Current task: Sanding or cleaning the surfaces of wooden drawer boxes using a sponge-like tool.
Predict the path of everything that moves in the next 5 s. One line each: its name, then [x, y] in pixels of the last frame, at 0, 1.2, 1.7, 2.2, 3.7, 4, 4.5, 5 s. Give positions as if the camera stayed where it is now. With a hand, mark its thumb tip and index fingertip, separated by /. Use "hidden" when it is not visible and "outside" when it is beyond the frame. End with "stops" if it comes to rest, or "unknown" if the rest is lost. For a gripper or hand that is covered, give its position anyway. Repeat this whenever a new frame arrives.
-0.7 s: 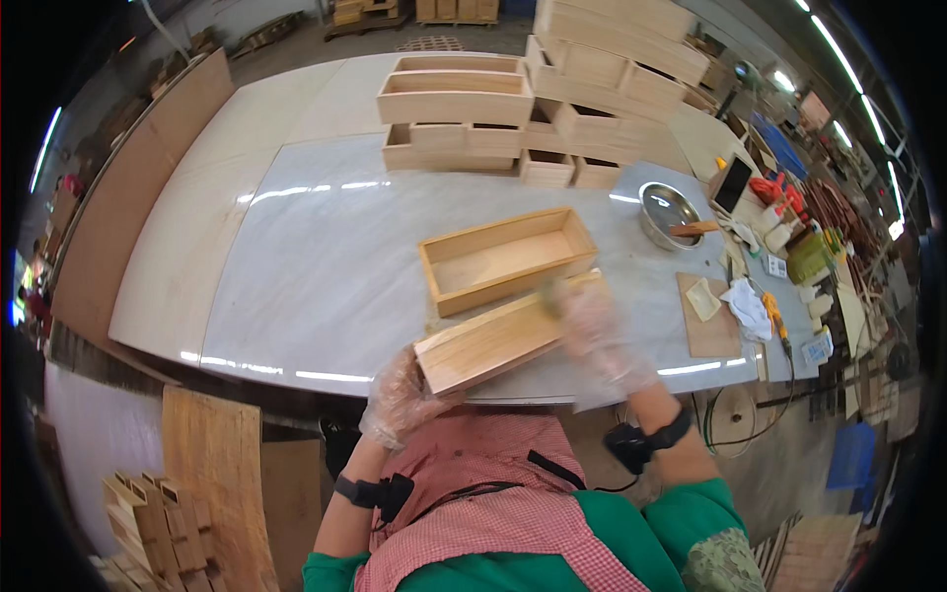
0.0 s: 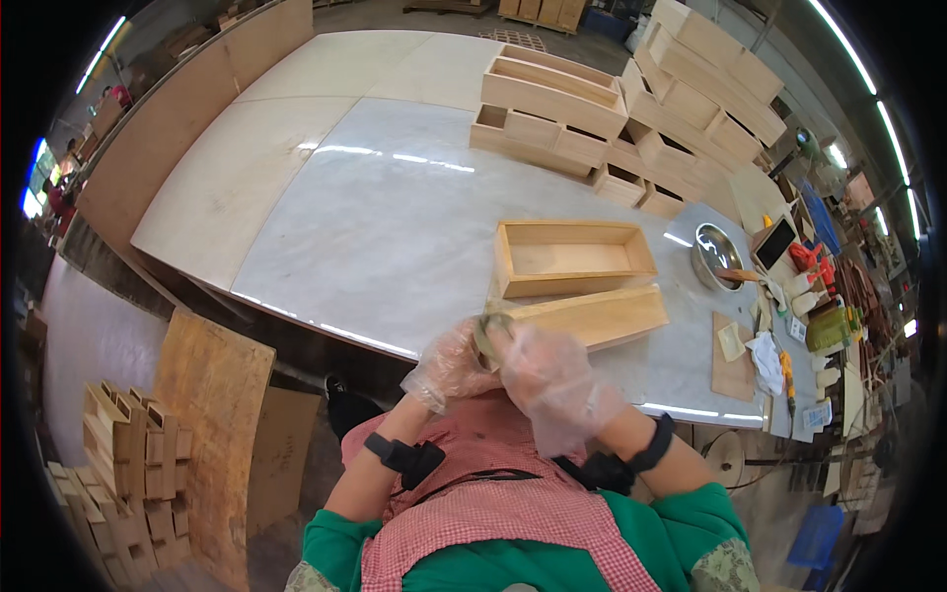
long wooden drawer box: [580, 321] [567, 327] [552, 327] [552, 326] [612, 269] [601, 262] stops
small greenish sponge pad: [490, 337] [662, 311] [636, 288] [635, 288] [618, 268] [669, 234] [615, 243] [598, 253]
left hand: [512, 373]/[501, 322] [507, 379]/[494, 321] [506, 373]/[495, 327] [503, 379]/[488, 324] [604, 323]/[594, 240] [589, 312]/[575, 230] [598, 314]/[580, 238] [588, 309]/[586, 252]
right hand: [513, 356]/[508, 341] [658, 335]/[662, 308] [635, 301]/[641, 289] [652, 307]/[652, 292] [645, 311]/[633, 269] [675, 259]/[668, 237] [645, 267]/[635, 248] [616, 292]/[615, 266]

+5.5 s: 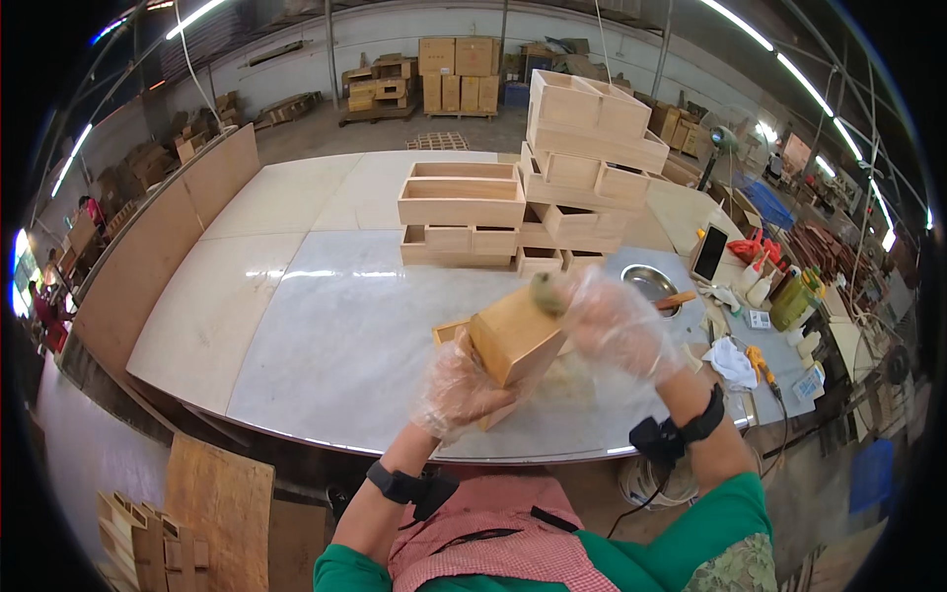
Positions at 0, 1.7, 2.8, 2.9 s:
long wooden drawer box: [518, 334] [512, 330] [506, 421] [506, 421]
small greenish sponge pad: [546, 293] [512, 340] [572, 402] [573, 404]
left hand: [520, 386]/[494, 329] [496, 396]/[478, 341] [455, 489]/[437, 469] [443, 492]/[418, 462]
right hand: [559, 322]/[547, 306] [520, 376]/[503, 349] [576, 424]/[577, 400] [579, 426]/[580, 401]

